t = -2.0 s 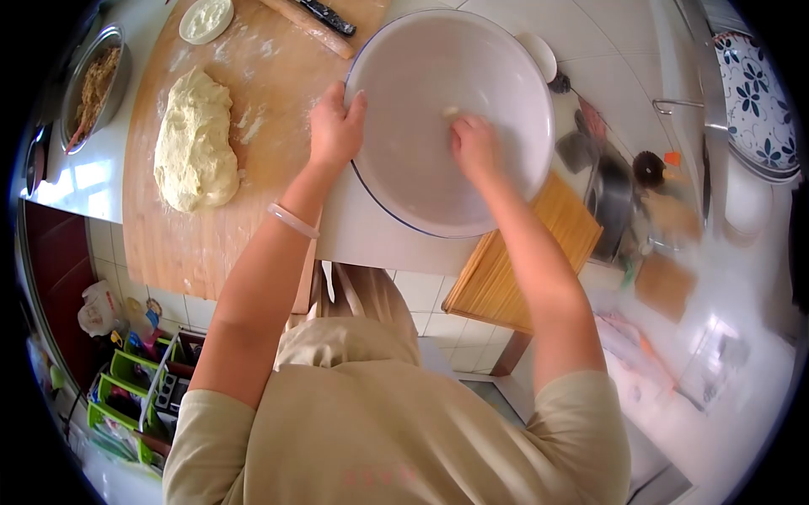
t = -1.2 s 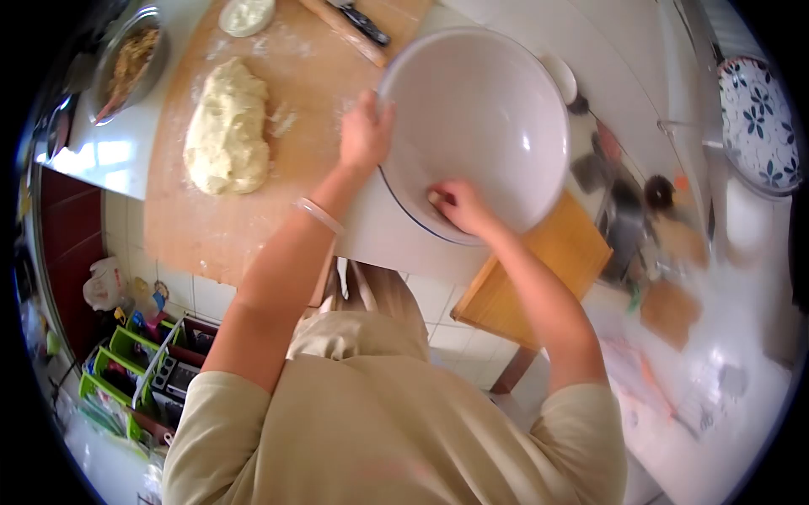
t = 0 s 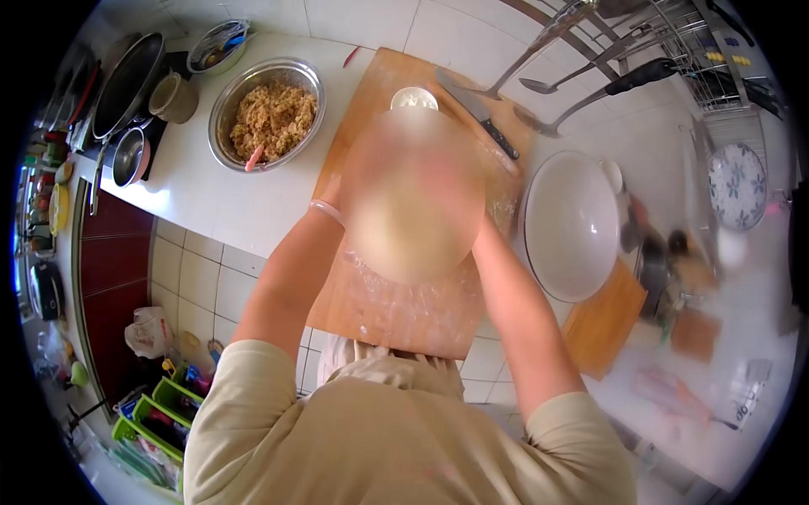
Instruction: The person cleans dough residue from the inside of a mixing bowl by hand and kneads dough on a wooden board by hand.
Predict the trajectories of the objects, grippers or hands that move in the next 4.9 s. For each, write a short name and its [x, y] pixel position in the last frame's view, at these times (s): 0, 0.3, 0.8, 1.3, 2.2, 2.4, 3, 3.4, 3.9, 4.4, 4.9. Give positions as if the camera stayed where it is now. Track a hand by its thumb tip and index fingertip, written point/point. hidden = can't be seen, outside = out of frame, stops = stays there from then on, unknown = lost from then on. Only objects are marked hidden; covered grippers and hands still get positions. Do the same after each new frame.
large lump of dough: [407, 221] [412, 247] [418, 217] [410, 230] [410, 238] [409, 253] [423, 208] [412, 211] [405, 244] [417, 229] [421, 249]
left hand: [391, 133]/[397, 152] [436, 220]/[425, 205] [443, 192]/[442, 168] [435, 231]/[431, 214] [428, 234]/[425, 222] [417, 263]/[415, 238] [433, 151]/[430, 143] [386, 146]/[382, 153] [425, 261]/[420, 247] [435, 205]/[429, 196] [431, 270]/[429, 246]
right hand: [409, 177]/[412, 172] [431, 229]/[431, 214] [444, 180]/[451, 161] [435, 218]/[442, 205] [442, 230]/[445, 221] [415, 263]/[421, 240] [442, 200]/[447, 197] [443, 213]/[456, 217] [424, 215]/[427, 199] [441, 166]/[435, 169] [438, 262]/[439, 239]

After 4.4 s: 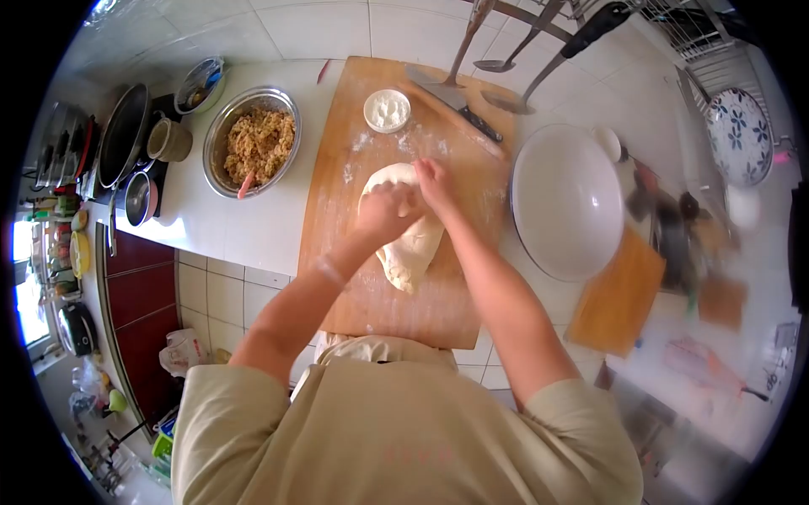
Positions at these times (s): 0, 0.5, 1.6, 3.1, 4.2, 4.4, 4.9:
large lump of dough: [402, 227] [405, 246] [410, 216] [400, 251] [367, 253] [363, 215] [365, 225]
left hand: [412, 203]/[406, 195] [419, 266]/[415, 243] [379, 262]/[366, 227] [408, 272]/[407, 253] [365, 272]/[361, 249] [362, 200]/[360, 185] [367, 174]/[362, 183]
right hand: [418, 163]/[415, 166] [422, 257]/[421, 235] [443, 264]/[445, 242] [409, 260]/[410, 240] [368, 275]/[369, 249] [372, 201]/[371, 184] [374, 183]/[377, 183]

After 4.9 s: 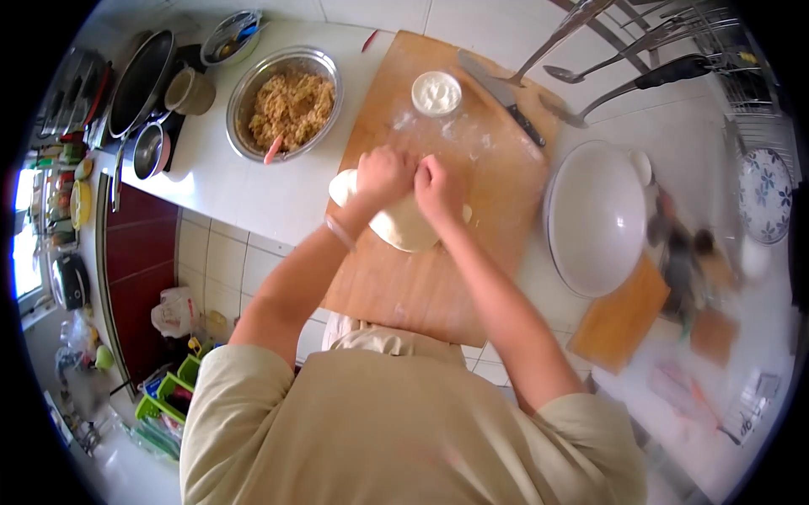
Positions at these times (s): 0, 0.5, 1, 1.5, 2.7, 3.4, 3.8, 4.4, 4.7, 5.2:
large lump of dough: [399, 211] [392, 208] [398, 181] [419, 250] [426, 245] [437, 220] [427, 257] [444, 195] [428, 235] [413, 257]
left hand: [410, 158]/[402, 166] [399, 203]/[401, 183] [371, 120]/[375, 115] [446, 214]/[439, 183] [446, 261]/[443, 233] [471, 164]/[461, 160] [439, 273]/[440, 250] [487, 177]/[483, 169] [449, 196]/[443, 191] [408, 273]/[408, 245]
right hand: [419, 169]/[420, 169] [407, 204]/[408, 182] [394, 199]/[406, 145] [441, 239]/[453, 215] [438, 247]/[440, 227] [474, 168]/[489, 151] [432, 269]/[439, 243] [487, 175]/[482, 167] [465, 213]/[463, 215] [414, 278]/[420, 252]

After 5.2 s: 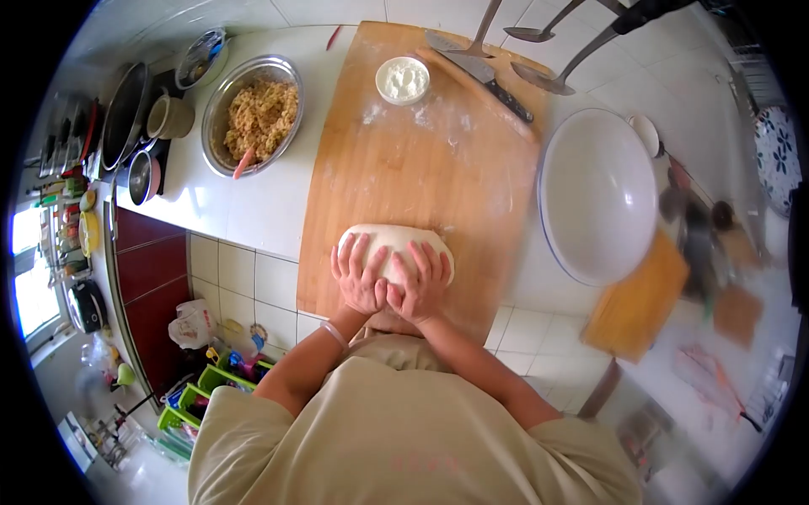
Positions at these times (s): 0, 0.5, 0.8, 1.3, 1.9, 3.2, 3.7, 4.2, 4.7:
large lump of dough: [394, 256] [405, 189] [385, 255] [385, 239] [391, 206] [413, 156] [408, 244] [415, 207] [402, 254]
left hand: [385, 275]/[384, 245] [400, 150]/[396, 150] [381, 246]/[381, 231] [389, 220]/[390, 197] [377, 128]/[356, 93] [353, 113]/[353, 110] [430, 237]/[431, 198] [434, 168]/[434, 139] [419, 264]/[419, 242]
right hand: [391, 281]/[396, 252] [420, 156]/[423, 154] [388, 260]/[390, 236] [397, 227]/[399, 202] [496, 178]/[523, 161] [403, 154]/[422, 125] [428, 214]/[445, 193] [440, 145]/[442, 147] [418, 250]/[416, 232]

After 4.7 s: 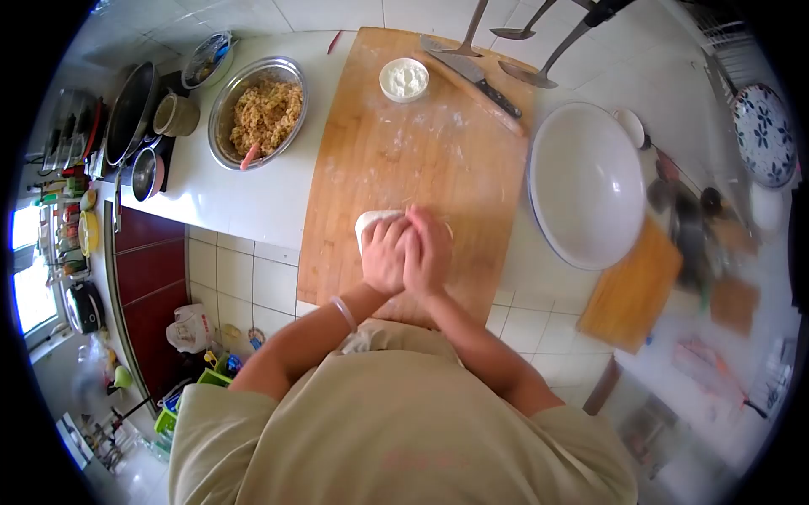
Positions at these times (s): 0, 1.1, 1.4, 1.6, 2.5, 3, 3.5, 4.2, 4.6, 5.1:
large lump of dough: [401, 240] [406, 239] [416, 202] [414, 186] [396, 205] [416, 177] [396, 226] [412, 168] [410, 177] [405, 245]
left hand: [417, 245]/[417, 225] [417, 260]/[414, 235] [437, 212]/[432, 187] [445, 169]/[444, 146] [419, 198]/[415, 173] [427, 112]/[423, 125] [401, 237]/[400, 210] [371, 102]/[384, 101] [321, 152]/[327, 144] [418, 209]/[415, 185]
right hand: [416, 231]/[414, 215] [416, 257]/[417, 231] [442, 205]/[438, 180] [454, 161]/[453, 147] [432, 204]/[434, 181] [445, 130]/[447, 140] [408, 241]/[413, 214] [409, 172]/[412, 145] [409, 186]/[413, 155] [408, 210]/[417, 182]

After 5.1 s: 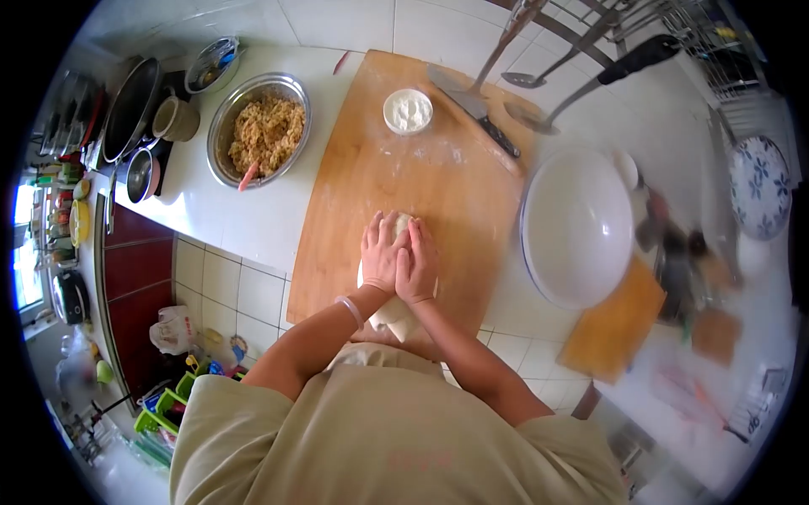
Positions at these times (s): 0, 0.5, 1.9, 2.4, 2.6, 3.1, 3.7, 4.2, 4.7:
large lump of dough: [397, 278] [402, 251] [400, 283] [407, 250] [412, 242] [391, 285] [399, 235] [390, 271] [387, 269]
left hand: [412, 245]/[411, 222] [415, 182]/[410, 178] [413, 274]/[411, 254] [422, 251]/[418, 228] [439, 213]/[434, 195] [392, 281]/[393, 263] [411, 218]/[413, 200] [396, 261]/[393, 245] [392, 272]/[396, 245]
right hand: [403, 248]/[413, 221] [428, 194]/[432, 182] [417, 271]/[421, 251] [421, 251]/[422, 223] [439, 211]/[438, 195] [402, 287]/[403, 269] [428, 223]/[430, 202] [403, 272]/[411, 254] [405, 274]/[413, 248]

